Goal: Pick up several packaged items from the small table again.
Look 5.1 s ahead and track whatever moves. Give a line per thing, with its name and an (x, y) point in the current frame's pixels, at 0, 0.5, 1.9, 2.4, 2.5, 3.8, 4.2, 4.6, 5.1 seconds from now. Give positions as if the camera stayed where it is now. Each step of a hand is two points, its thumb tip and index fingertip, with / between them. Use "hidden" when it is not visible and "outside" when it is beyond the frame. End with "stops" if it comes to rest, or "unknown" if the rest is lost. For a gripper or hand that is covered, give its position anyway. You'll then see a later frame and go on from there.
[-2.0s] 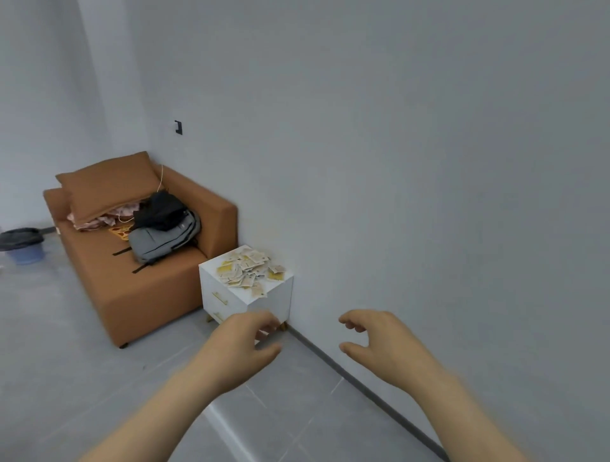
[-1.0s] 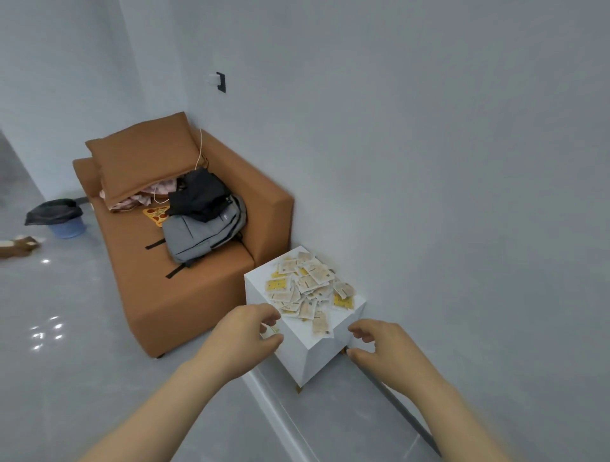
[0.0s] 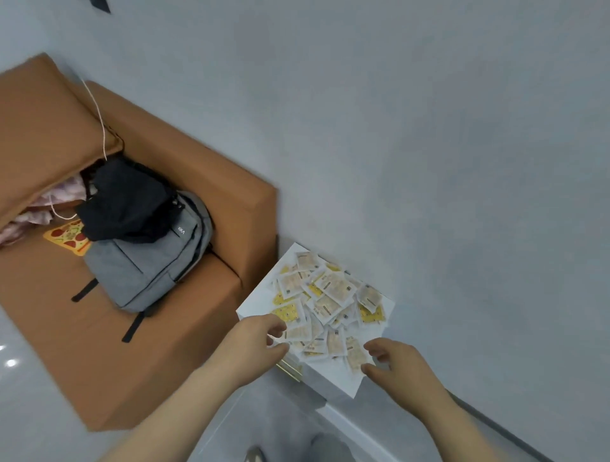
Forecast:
bunch of yellow and white snack packets: (322, 305) (322, 305) (322, 305) (314, 300) (314, 300) (315, 292) (319, 297) (320, 298) (297, 285)
bunch of white printed snack packets: (337, 288) (337, 288) (330, 283) (330, 289) (329, 288) (337, 303) (339, 303) (340, 302) (343, 296)
left hand: (287, 341)/(288, 327) (301, 283)/(301, 277) (310, 281)/(294, 272) (314, 283)/(294, 275) (313, 283)/(293, 273) (317, 288)/(309, 283) (319, 297)/(318, 291) (315, 300)/(317, 293) (291, 283)/(292, 275)
right hand: (363, 365)/(363, 343) (361, 300)/(361, 289) (330, 288)/(339, 269) (327, 290)/(340, 284) (325, 284)/(341, 282) (332, 301)/(342, 298) (333, 302)/(341, 299) (333, 300)/(341, 298) (343, 291)/(345, 294)

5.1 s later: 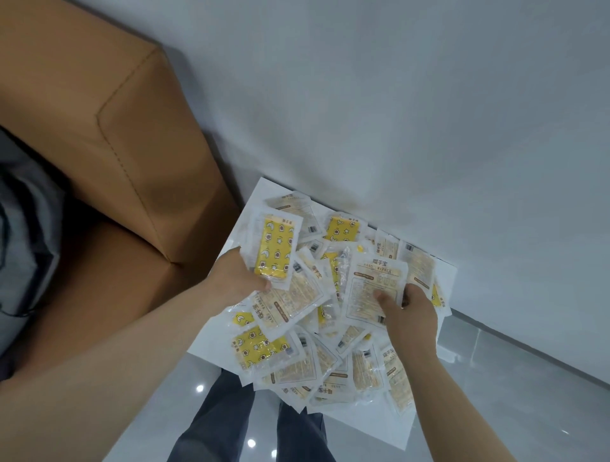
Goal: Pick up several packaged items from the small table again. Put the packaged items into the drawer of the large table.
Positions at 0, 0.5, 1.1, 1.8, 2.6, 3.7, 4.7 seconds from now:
bunch of yellow and white snack packets: (282, 271) (265, 271) (224, 277) (220, 288) (223, 282) hidden hidden
bunch of white printed snack packets: (376, 290) (345, 277) (308, 296) (311, 297) (355, 292) hidden hidden
left hand: (269, 288)/(269, 265) (259, 291)/(258, 270) (220, 297)/(222, 280) (218, 307)/(218, 291) (223, 301)/(221, 283) unknown
right hand: (380, 290)/(385, 296) (351, 273)/(363, 278) (313, 302)/(317, 306) (311, 303)/(313, 304) (355, 297)/(375, 280) unknown

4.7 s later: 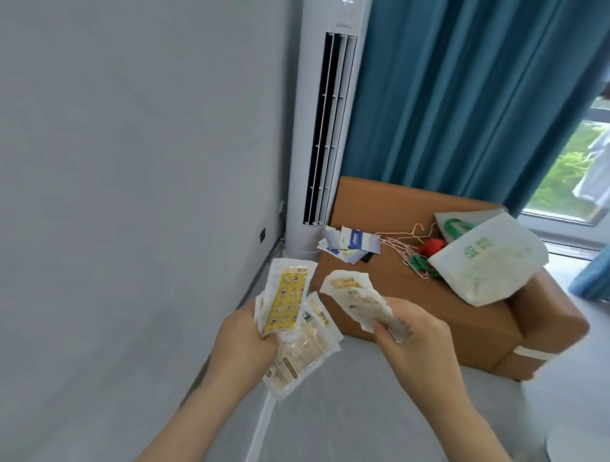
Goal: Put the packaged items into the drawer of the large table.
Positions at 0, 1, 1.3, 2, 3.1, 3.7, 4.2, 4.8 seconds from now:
bunch of yellow and white snack packets: (294, 322) (464, 270) (481, 251) (575, 265) outside outside outside outside
bunch of white printed snack packets: (360, 300) (511, 267) (523, 254) outside outside outside outside outside
left hand: (274, 330)/(287, 311) (451, 265)/(457, 260) (467, 247)/(476, 245) (562, 256)/(568, 256) outside outside outside outside
right hand: (375, 328)/(362, 305) (517, 281)/(513, 269) (532, 264)/(523, 257) outside outside outside outside outside

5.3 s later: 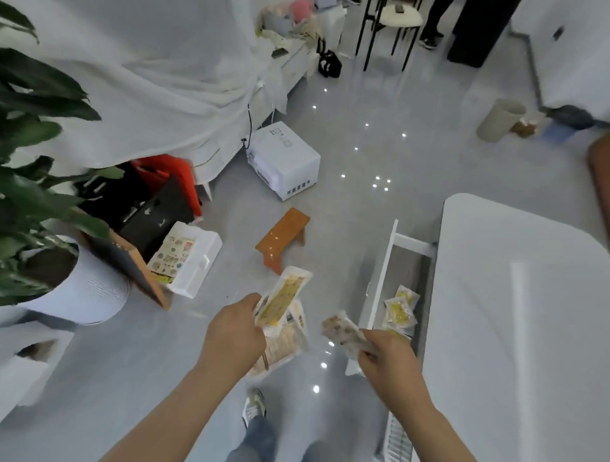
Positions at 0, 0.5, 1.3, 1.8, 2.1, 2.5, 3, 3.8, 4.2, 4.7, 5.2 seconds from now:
bunch of yellow and white snack packets: (282, 319) (319, 269) (374, 231) (410, 245) (412, 245) (416, 238) (409, 258) (411, 273) (411, 274) (405, 277) (400, 289)
bunch of white printed snack packets: (346, 335) (371, 303) (407, 286) (424, 309) (423, 311) (412, 296) (402, 303) (400, 306) (394, 310) stops
left hand: (261, 321)/(265, 308) (319, 234)/(323, 230) (386, 174)/(392, 177) (436, 194)/(446, 195) (442, 198)/(452, 204) (442, 196)/(449, 200) (422, 228)/(429, 231) (412, 247)/(417, 249) (409, 247)/(415, 249) (410, 248)/(419, 252) (407, 261)/(415, 268)
right hand: (366, 352)/(365, 362) (384, 288)/(379, 291) (417, 256)/(416, 252) (447, 276)/(447, 274) (449, 276)/(445, 273) (433, 262)/(433, 255) (411, 278)/(411, 274) (403, 281)/(406, 281) (396, 283)/(399, 285) (396, 295)/(396, 289) (397, 292)/(404, 299)

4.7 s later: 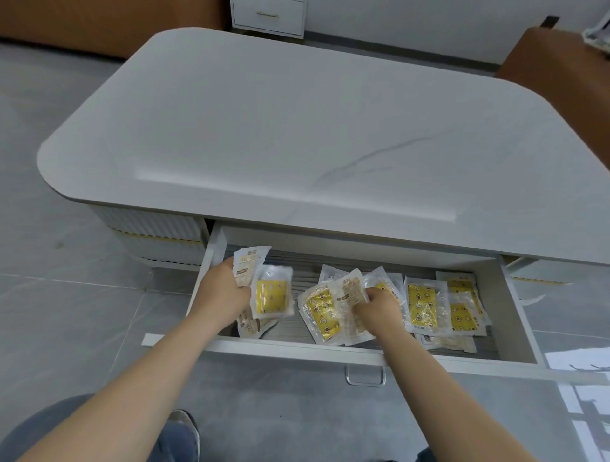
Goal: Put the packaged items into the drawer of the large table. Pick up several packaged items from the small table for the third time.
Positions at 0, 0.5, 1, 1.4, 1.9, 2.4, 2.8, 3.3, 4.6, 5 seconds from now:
bunch of yellow and white snack packets: (261, 292) (289, 300) (294, 296) (291, 297) (279, 309) (279, 309) hidden hidden hidden hidden
left hand: (244, 286)/(250, 264) (286, 291)/(294, 271) (299, 275)/(291, 248) (292, 294)/(291, 270) (342, 243)/(346, 220) (466, 72)/(471, 57) unknown
right hand: (363, 308)/(357, 311) (357, 308)/(357, 290) (354, 307)/(356, 290) (352, 309)/(354, 285) (404, 263)/(402, 238) (545, 96)/(539, 67) unknown

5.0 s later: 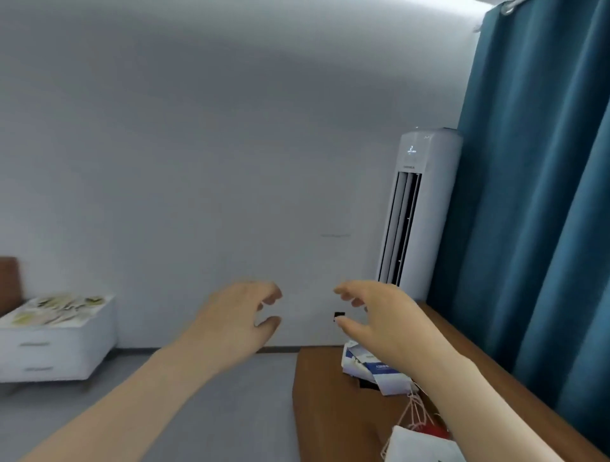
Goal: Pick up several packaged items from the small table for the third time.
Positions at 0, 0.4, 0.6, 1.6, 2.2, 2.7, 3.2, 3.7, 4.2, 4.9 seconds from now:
left hand: (281, 315)/(283, 295) (234, 268)/(237, 256) (232, 253)/(233, 244) (148, 236)/(145, 232) (99, 220)/(96, 216) (48, 228)/(46, 225) (35, 241)/(34, 240) (33, 261)/(32, 261) (34, 288)/(31, 290) (40, 315)/(29, 310)
right hand: (337, 312)/(329, 281) (270, 262)/(267, 247) (264, 248)/(261, 237) (168, 228)/(163, 224) (114, 215)/(110, 212) (73, 224)/(71, 222) (69, 239)/(69, 239) (70, 253)/(70, 254) (73, 280)/(77, 282) (78, 311)/(88, 308)

